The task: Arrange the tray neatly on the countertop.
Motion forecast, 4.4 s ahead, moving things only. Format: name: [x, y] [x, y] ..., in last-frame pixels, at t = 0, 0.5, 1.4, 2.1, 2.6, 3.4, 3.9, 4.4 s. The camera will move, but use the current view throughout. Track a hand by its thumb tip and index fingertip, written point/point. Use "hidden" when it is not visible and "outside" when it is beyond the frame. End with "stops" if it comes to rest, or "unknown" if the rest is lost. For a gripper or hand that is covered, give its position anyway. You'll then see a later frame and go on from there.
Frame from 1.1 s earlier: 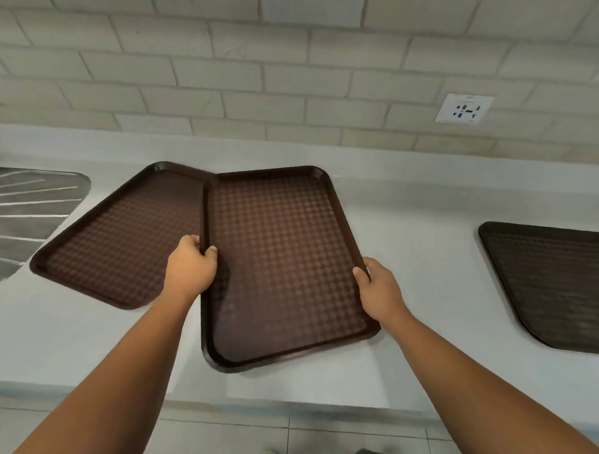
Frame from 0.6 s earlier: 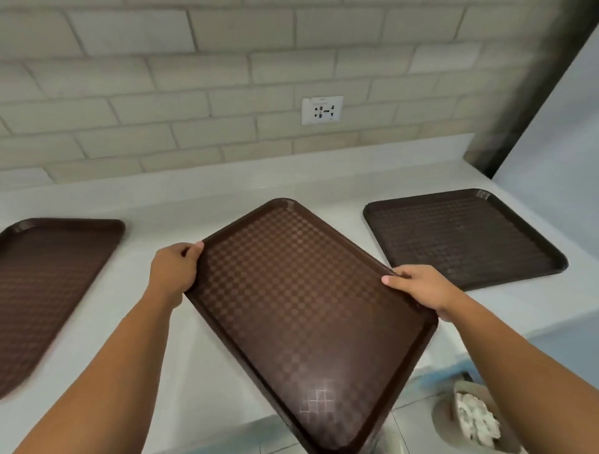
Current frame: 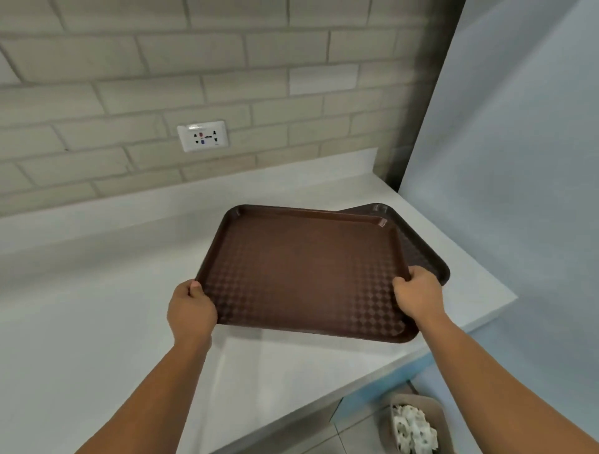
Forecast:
brown plastic tray: [307, 271] [340, 274] [337, 270] [355, 256] stops
brown plastic tray: outside outside outside outside outside outside outside [158, 302]
left hand: [192, 282]/[200, 282] [265, 279]/[262, 306] [278, 277]/[269, 278] [17, 341]/[12, 332] outside outside outside [33, 296]/[39, 284]
right hand: [401, 279]/[397, 279] [428, 252]/[427, 253] [415, 245]/[418, 231] [110, 304]/[110, 286] outside outside [80, 270]/[85, 268] [257, 251]/[263, 246]

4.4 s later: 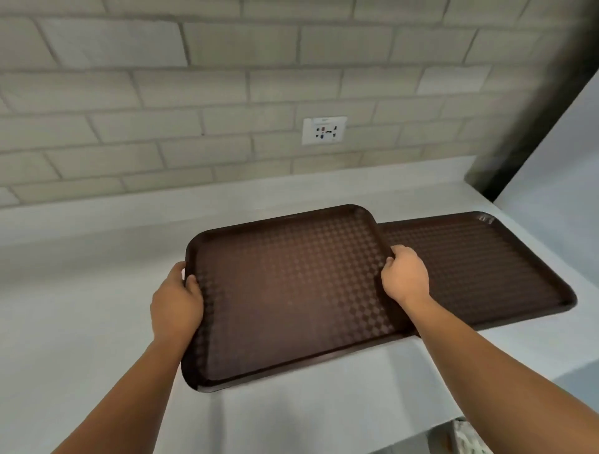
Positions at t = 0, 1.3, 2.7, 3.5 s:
brown plastic tray: [295, 295] [465, 277] [450, 230] [452, 219]
left hand: [188, 276]/[188, 264] [392, 265]/[384, 254] [390, 223]/[380, 209] [397, 215]/[394, 206]
right hand: [391, 256]/[391, 250] [542, 257]/[534, 258] [521, 214]/[513, 210] [519, 201]/[515, 193]

